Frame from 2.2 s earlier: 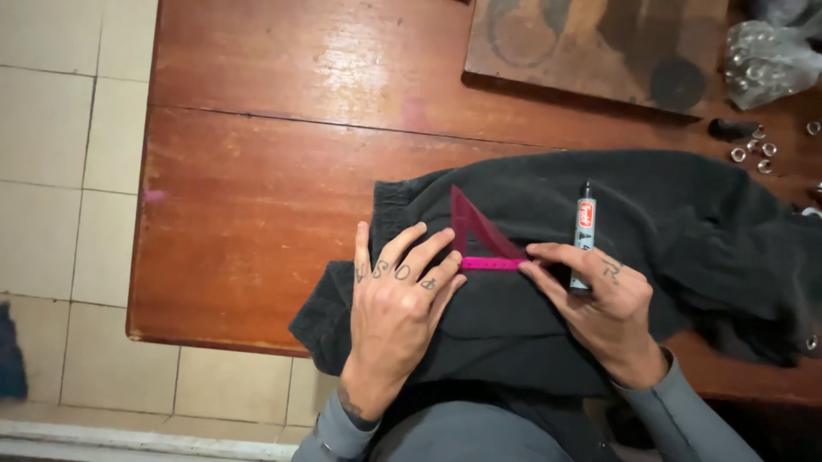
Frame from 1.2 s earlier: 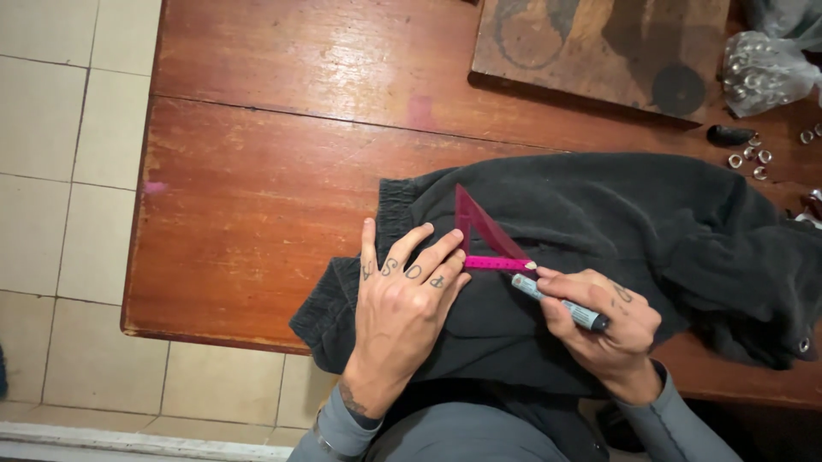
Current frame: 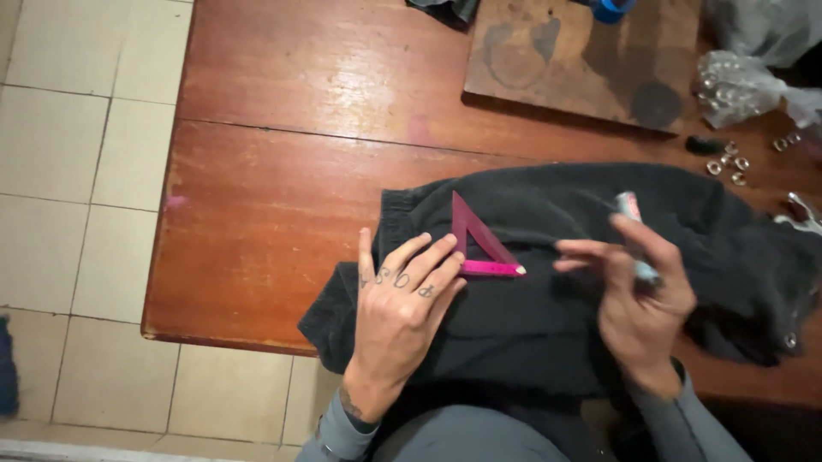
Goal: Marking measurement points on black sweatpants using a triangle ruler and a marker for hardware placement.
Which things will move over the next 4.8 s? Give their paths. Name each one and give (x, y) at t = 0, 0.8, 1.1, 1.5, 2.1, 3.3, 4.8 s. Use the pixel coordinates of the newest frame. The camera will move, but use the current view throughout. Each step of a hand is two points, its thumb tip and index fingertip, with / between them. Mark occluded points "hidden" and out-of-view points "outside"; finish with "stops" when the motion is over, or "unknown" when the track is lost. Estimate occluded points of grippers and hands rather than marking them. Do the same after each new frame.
pink triangle ruler: (478, 246) (615, 235) (612, 219) (480, 214) (465, 225) (461, 223) (453, 227)
marker pen: (635, 237) (715, 238) (709, 230) (572, 203) (543, 222) (546, 231) (565, 292)
black sweatpants: (547, 273) (543, 278) (539, 272) (514, 262) stops
left hand: (460, 286)/(461, 261) (394, 260)/(389, 222) (454, 315)/(462, 274) (432, 274)/(436, 242) (432, 268)/(434, 233) (424, 273)/(439, 238) (440, 239)/(423, 238)
right hand: (599, 254)/(595, 224) (620, 272)/(662, 253) (615, 258)/(648, 241) (510, 255)/(522, 239) (489, 259)/(501, 241) (493, 259)/(502, 235) (575, 303)/(581, 247)

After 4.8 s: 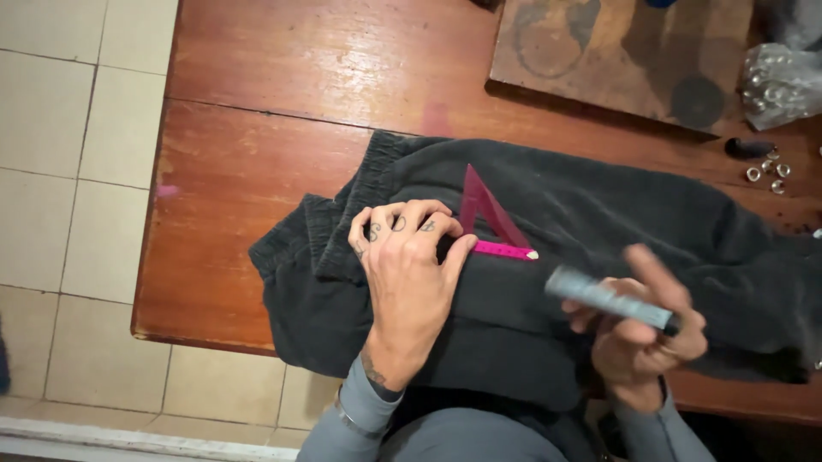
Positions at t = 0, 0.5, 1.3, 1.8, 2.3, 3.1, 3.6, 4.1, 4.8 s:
pink triangle ruler: (488, 225) (492, 223) (494, 223) (530, 211) (539, 230) (524, 229) stops
marker pen: (609, 300) (560, 291) (587, 207) (629, 204) (638, 227) (636, 231) (625, 235) (633, 238) (587, 304)
left hand: (473, 237)/(456, 235) (476, 239)/(458, 237) (478, 239)/(461, 237) (468, 248)/(474, 223) (493, 272)/(502, 237) (491, 276)/(498, 246) (492, 274)/(498, 242) (516, 276)/(496, 241) (514, 276)/(495, 239)
right hand: (622, 312)/(628, 254) (548, 286)/(555, 272) (529, 248)/(552, 222) (556, 243)/(588, 218) (586, 257)/(614, 238) (564, 256)/(592, 239) (561, 262)/(586, 242) (576, 255)/(599, 234) (580, 289)/(587, 283)

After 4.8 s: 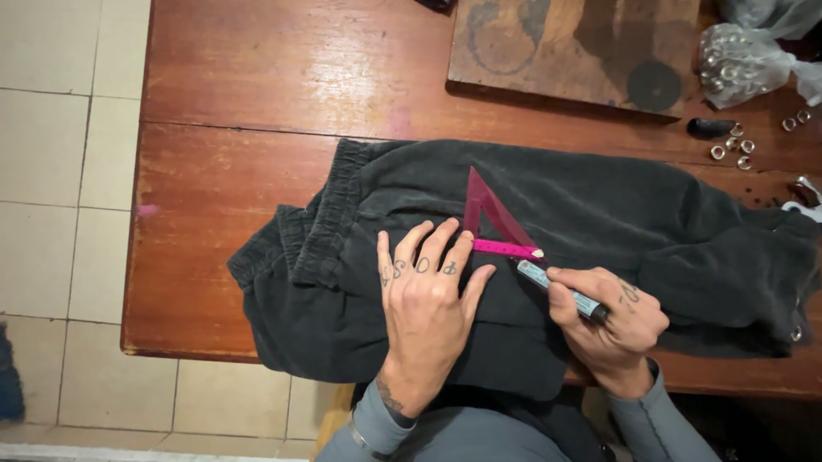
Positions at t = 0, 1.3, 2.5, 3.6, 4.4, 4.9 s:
pink triangle ruler: (493, 225) (518, 208) (536, 236) (536, 231) (538, 235) (543, 234)
marker pen: (560, 290) (624, 201) (643, 234) (639, 238) stops
left hand: (489, 269)/(467, 234) (493, 277)/(479, 235) (515, 287)/(509, 237) (516, 284)/(513, 242) (520, 290)/(516, 247) (522, 284)/(521, 247)
right hand: (552, 276)/(559, 270) (560, 234)/(584, 208) (578, 260)/(594, 245) (571, 264)/(593, 241) (579, 262)/(602, 245) (582, 272)/(606, 251)

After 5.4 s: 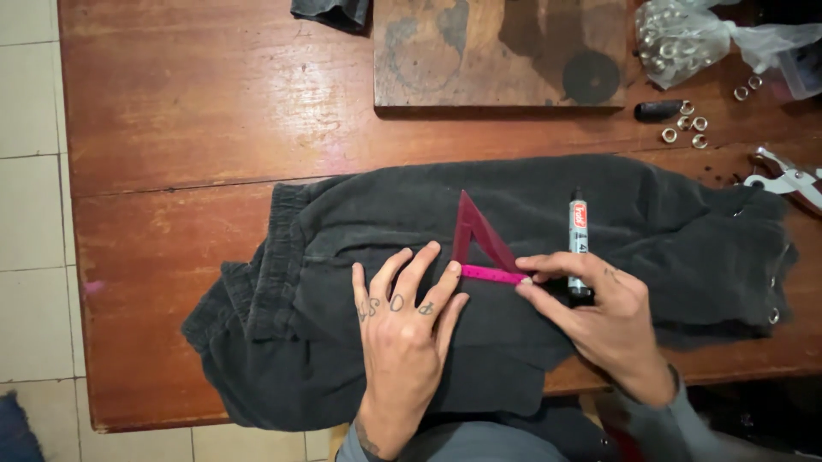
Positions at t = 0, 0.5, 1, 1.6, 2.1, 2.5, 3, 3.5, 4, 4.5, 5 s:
pink triangle ruler: (480, 248) (480, 247) (481, 251) (470, 245) (470, 242) (470, 231) (466, 223) (464, 238) (458, 246) stops
marker pen: (578, 244) (586, 182) (566, 241) (547, 214) (562, 221) (555, 218) (570, 208) (569, 216) (568, 223) (576, 225) (582, 232)
left hand: (463, 298)/(458, 265) (461, 299)/(455, 264) (461, 302)/(455, 267) (426, 287)/(418, 218) (438, 291)/(433, 229) (427, 286)/(449, 250) (430, 281)/(443, 238) (404, 291)/(436, 249) (411, 299)/(437, 259) stops
right hand: (527, 285)/(544, 260) (536, 228)/(548, 205) (521, 281)/(537, 264) (508, 260)/(496, 219) (511, 267)/(517, 237) (508, 262)/(521, 238) (518, 256)/(543, 235) (515, 258)/(536, 239) (508, 264)/(527, 239) (513, 267)/(532, 245) (516, 271)/(541, 252)

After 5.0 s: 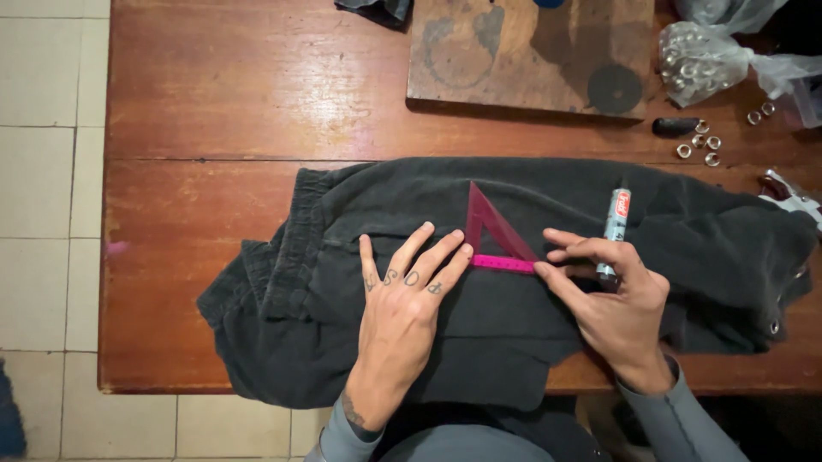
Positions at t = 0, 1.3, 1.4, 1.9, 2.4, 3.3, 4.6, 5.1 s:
pink triangle ruler: (495, 239) (495, 239) (496, 231) (497, 235) (497, 236) (518, 212) (525, 241) (524, 243)
marker pen: (614, 231) (609, 230) (639, 244) (568, 299) (559, 302) (622, 196) (629, 229) (622, 233)
left hand: (438, 288)/(470, 247) (487, 260)/(475, 252) (484, 255)/(472, 247) (486, 256)/(474, 247) (487, 257)/(475, 248) (488, 256)/(486, 241) (487, 268)/(492, 242) (489, 270)/(505, 249)
right hand: (543, 265)/(572, 248) (545, 263)/(571, 236) (583, 265)/(611, 230) (558, 292)/(565, 280) (545, 295)/(552, 282) (545, 230)/(575, 205) (547, 256)/(570, 238) (546, 257)/(568, 237)

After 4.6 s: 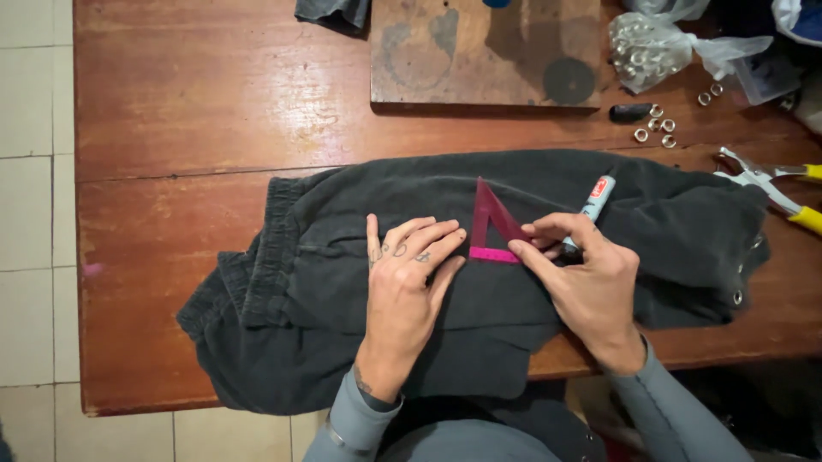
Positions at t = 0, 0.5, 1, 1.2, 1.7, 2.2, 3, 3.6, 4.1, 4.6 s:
marker pen: (590, 212) (584, 216) (580, 215) (579, 219) (584, 216) (588, 212) (587, 215) (583, 214) (626, 270) (565, 299)
left hand: (461, 260)/(463, 234) (462, 262)/(476, 240) (466, 264)/(475, 249) (468, 264)/(475, 253) (466, 261)/(476, 247) (461, 261)/(477, 242) (462, 262)/(479, 248) (480, 265)/(474, 246) (478, 261)/(476, 251) (475, 263)/(472, 254)
right hand: (517, 244)/(536, 224) (516, 245)/(535, 224) (513, 244)/(533, 223) (511, 245)/(532, 223) (512, 239)/(539, 219) (517, 237)/(543, 217) (518, 239)/(545, 218) (515, 237)/(540, 218) (634, 296)/(648, 233) (557, 291)/(560, 280)

